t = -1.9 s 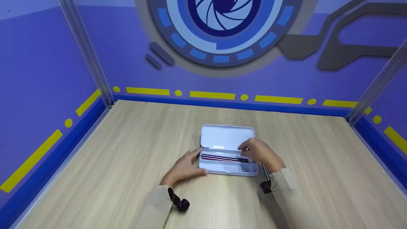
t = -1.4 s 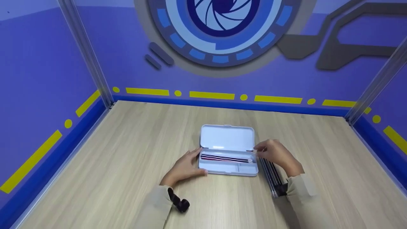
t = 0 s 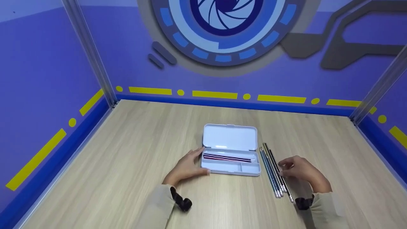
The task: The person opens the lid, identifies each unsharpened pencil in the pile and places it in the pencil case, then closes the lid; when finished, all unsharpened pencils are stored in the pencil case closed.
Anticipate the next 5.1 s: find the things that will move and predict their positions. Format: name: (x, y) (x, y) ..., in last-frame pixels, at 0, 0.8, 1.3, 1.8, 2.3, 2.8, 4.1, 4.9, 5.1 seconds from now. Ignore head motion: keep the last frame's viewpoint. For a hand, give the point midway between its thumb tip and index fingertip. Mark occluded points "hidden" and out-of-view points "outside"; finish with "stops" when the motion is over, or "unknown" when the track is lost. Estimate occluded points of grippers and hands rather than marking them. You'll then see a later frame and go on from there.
dark unsharpened pencil: (281, 174) (283, 171) (285, 171) (284, 165) (275, 150) (260, 145) (228, 149) (226, 151) (228, 155)
right hand: (281, 172) (283, 171) (283, 170) (283, 163) (276, 152) (263, 148) (231, 152) stops

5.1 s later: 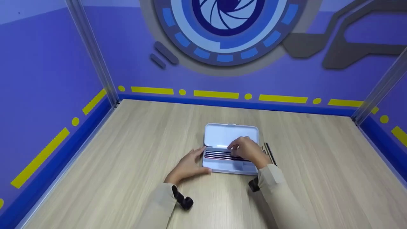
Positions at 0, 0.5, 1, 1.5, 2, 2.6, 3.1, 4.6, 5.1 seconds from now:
dark unsharpened pencil: (277, 167) (277, 167) (277, 167) (277, 167) (277, 167) (277, 167) (279, 163) (271, 147) (260, 141)
right hand: (232, 154) (234, 154) (243, 153) (259, 152) (272, 158) (279, 166) (280, 165) (273, 150) (263, 146)

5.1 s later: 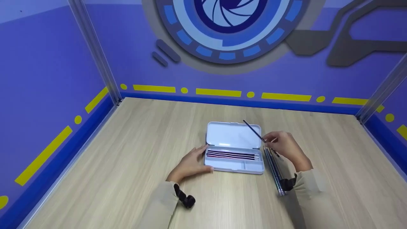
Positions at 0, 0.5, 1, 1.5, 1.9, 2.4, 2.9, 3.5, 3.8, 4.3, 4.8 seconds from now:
dark unsharpened pencil: (262, 139) (250, 139) (240, 142) (237, 146) (234, 148) (232, 151) stops
right hand: (266, 145) (253, 144) (243, 146) (241, 150) (239, 151) (240, 151) (246, 150) (264, 152) (272, 156) (277, 166) (280, 165)

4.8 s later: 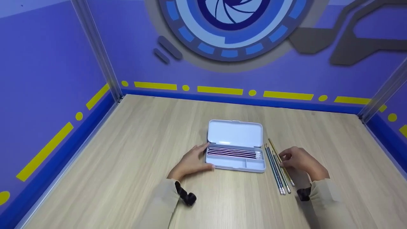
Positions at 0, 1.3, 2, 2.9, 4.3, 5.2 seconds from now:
yellow unsharpened pencil: (281, 162) (280, 147) (262, 139) (238, 147) (233, 155) (233, 155)
right hand: (281, 164) (282, 150) (268, 145) (245, 151) (243, 147) (244, 126)

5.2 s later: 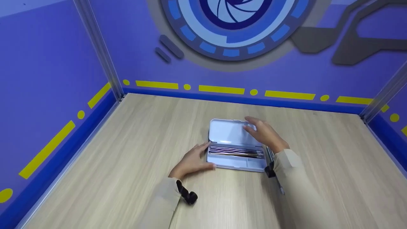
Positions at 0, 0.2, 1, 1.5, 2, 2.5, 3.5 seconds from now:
white hinged pencil case: (237, 146) (237, 146) (237, 145) (236, 147) (236, 151) (236, 155) hidden
right hand: (245, 126) (243, 125) (240, 127) (243, 132) (245, 141) (244, 153) unknown

